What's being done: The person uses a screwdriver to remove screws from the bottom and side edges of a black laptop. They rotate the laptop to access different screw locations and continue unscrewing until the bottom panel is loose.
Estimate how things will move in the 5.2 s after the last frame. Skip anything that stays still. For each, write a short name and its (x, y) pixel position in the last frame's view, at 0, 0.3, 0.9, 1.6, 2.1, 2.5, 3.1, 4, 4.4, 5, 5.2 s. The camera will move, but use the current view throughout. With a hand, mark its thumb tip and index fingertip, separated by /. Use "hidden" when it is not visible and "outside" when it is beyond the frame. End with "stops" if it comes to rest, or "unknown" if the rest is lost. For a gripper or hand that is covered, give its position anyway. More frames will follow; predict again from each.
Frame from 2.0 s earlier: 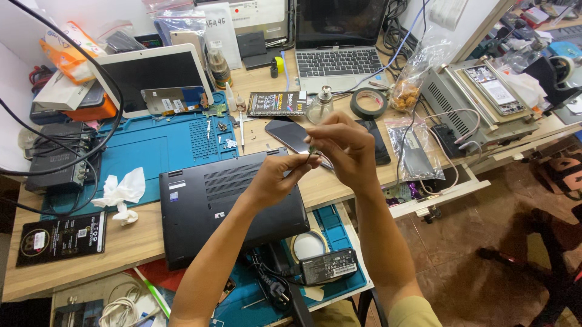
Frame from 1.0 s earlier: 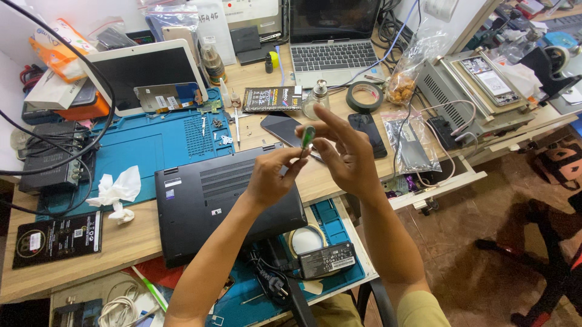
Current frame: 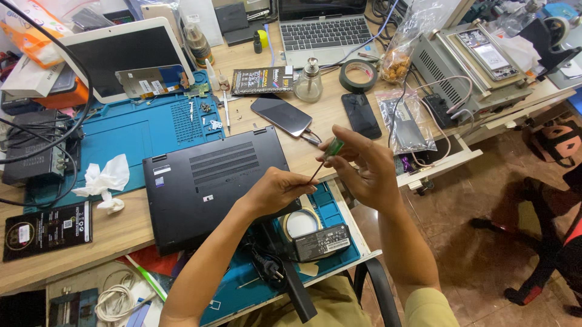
black laptop: (220, 186) (220, 186) (220, 186) (220, 186) (220, 186) (220, 186) (220, 186) (220, 186) (220, 178) (223, 169) (226, 169)
green-handled screwdriver: (326, 159) (320, 180) (316, 184) (314, 194) (313, 186) (311, 185) (316, 185) (322, 167) (316, 169) (323, 144) (326, 143)
left hand: (311, 188)/(319, 180) (287, 174)/(292, 167) (273, 175)/(279, 169) (272, 176)/(277, 170) (279, 176)/(276, 158) (280, 175)/(276, 156) (285, 182)/(277, 160) (270, 208)/(283, 172) (272, 203)/(285, 171) (287, 190)/(285, 155) (290, 190)/(286, 155)
right hand: (331, 161)/(333, 128) (333, 179)/(329, 164) (319, 186)/(313, 170) (328, 190)/(318, 187) (320, 181)/(316, 168) (317, 188)/(308, 171) (323, 185)/(312, 164) (326, 170)/(341, 133) (315, 173)/(310, 151) (325, 148)/(323, 125) (326, 144)/(324, 122)

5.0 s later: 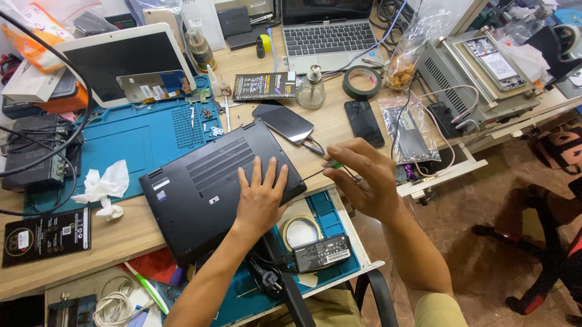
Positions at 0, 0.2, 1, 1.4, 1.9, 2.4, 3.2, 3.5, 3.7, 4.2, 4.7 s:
green-handled screwdriver: (326, 168) (328, 166) (321, 155) (321, 156) (325, 155) (320, 153) (245, 204) (221, 239) (227, 252) (251, 255) (207, 236)
left hand: (288, 203)/(286, 168) (291, 203)/(287, 168) (294, 199)/(300, 176) (294, 200)/(300, 176) (293, 200)/(299, 177) (268, 220)/(269, 183) (221, 237)/(228, 217) (219, 236)/(227, 217) (218, 236)/(227, 217) (217, 236)/(229, 217) (223, 237)/(238, 217)
right hand: (327, 170)/(325, 149) (328, 167)/(326, 146) (316, 145)/(314, 125) (320, 144)/(309, 134) (326, 147)/(319, 128) (322, 148)/(322, 117) (254, 202)/(249, 176) (249, 245)/(224, 253) (260, 280)/(244, 278) (270, 270)/(267, 271) (217, 222)/(190, 218)

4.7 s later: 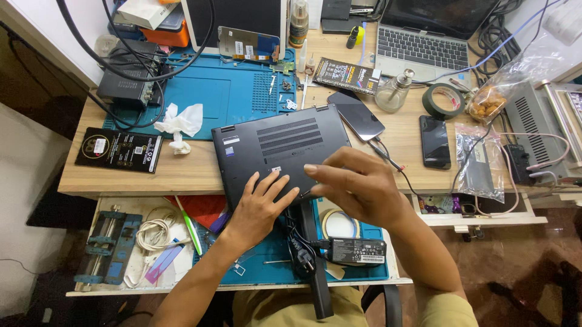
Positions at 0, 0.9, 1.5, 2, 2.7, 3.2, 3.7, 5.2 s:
green-handled screwdriver: (308, 192) (322, 183) (321, 188) (319, 191) (317, 198) (328, 197) (329, 201) (323, 211)
left hand: (275, 203)/(297, 189) (298, 214)/(303, 184) (319, 188)/(322, 190) (329, 192)/(328, 186) (328, 199)/(328, 187) (286, 217)/(293, 186) (268, 205)/(290, 183) (268, 205)/(290, 184)
right hand: (317, 182)/(303, 170) (327, 180)/(317, 159) (318, 204)/(318, 172) (327, 183)/(319, 175) (328, 194)/(314, 191) (330, 195)/(319, 184) (338, 201)/(332, 195) (341, 219)/(328, 216)

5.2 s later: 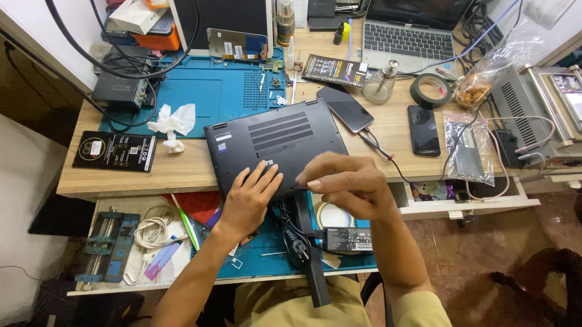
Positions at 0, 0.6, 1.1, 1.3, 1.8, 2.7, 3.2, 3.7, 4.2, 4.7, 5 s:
black laptop: (277, 150) (273, 153) (253, 165) (243, 166) (232, 165) (237, 168) (241, 169) (246, 166) (252, 165) (262, 175) (276, 169)
green-handled screwdriver: (304, 187) (314, 177) (267, 188) (231, 187) (173, 219) (182, 216) (184, 216) (186, 215) (206, 183) (370, 149) (359, 161)
left hand: (261, 198)/(281, 176) (259, 206)/(256, 170) (223, 221)/(217, 201) (223, 213)/(228, 200) (221, 208)/(230, 202) (219, 209)/(229, 204) (221, 208)/(229, 203) (222, 208)/(230, 204) (220, 208)/(229, 203) (231, 191)/(230, 188) (238, 185)/(235, 187)
right hand: (322, 194)/(308, 191) (316, 177)/(314, 163) (293, 178)/(306, 136) (244, 179)/(246, 142) (196, 218)/(169, 212) (193, 203)/(166, 205) (187, 207)/(168, 199) (195, 199)/(168, 207) (207, 177)/(190, 150) (354, 157)/(356, 136) (349, 162)/(352, 154)

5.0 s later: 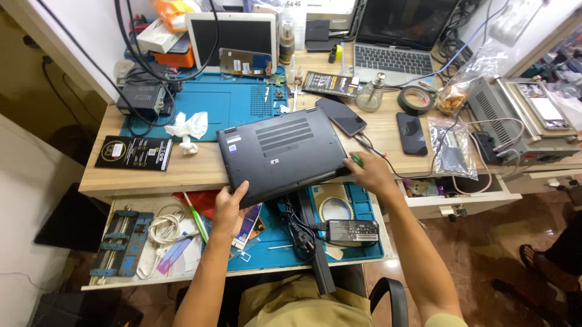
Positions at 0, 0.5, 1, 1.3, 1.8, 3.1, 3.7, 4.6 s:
black laptop: (284, 154) (285, 154) (249, 149) (236, 127) (301, 108) (355, 94) (340, 99) (345, 92)
green-handled screwdriver: (353, 161) (352, 160) (318, 175) (287, 184) (317, 177) (364, 136) (357, 126) (384, 134)
left hand: (246, 180)/(243, 183) (256, 177)/(248, 171) (208, 177)/(202, 158) (208, 150)/(203, 125) (294, 118)/(286, 99) (353, 123)/(360, 61) (328, 135)/(341, 75) (310, 137)/(318, 69)
right hand: (344, 162)/(347, 156) (340, 161)/(350, 161) (303, 198)/(310, 149) (279, 205)/(286, 156) (298, 197)/(320, 151) (325, 140)/(343, 92) (332, 139)/(340, 97) (355, 141)/(378, 87)

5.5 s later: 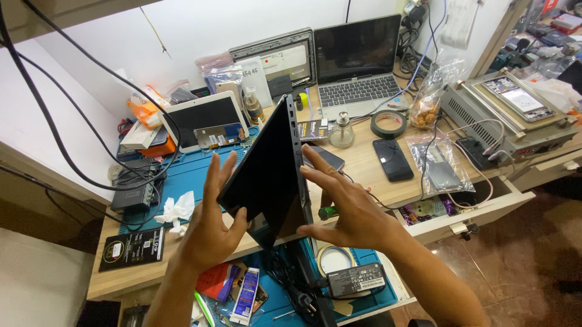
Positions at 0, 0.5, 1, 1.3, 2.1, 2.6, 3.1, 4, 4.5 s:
black laptop: (271, 173) (284, 174) (301, 181) (301, 178) (307, 164) (306, 165) (305, 163) (302, 153) (298, 157)
green-handled screwdriver: (327, 212) (406, 186) (504, 195) (448, 194) (433, 178) (424, 180) (429, 184) (401, 205) (413, 197)
left hand: (245, 210)/(214, 156) (245, 200)/(230, 170) (278, 232)/(288, 189) (276, 167)/(314, 143) (273, 164)/(327, 150) (279, 162)/(328, 150) (285, 157)/(329, 150) (278, 151)/(328, 153) (273, 151)/(326, 155)
right hand: (302, 233)/(302, 173) (397, 188)/(393, 193) outside (523, 194)/(515, 186) (495, 168)/(487, 164) (477, 178)/(475, 143) (473, 190)/(469, 179) (447, 209)/(418, 206) (460, 205)/(443, 194)

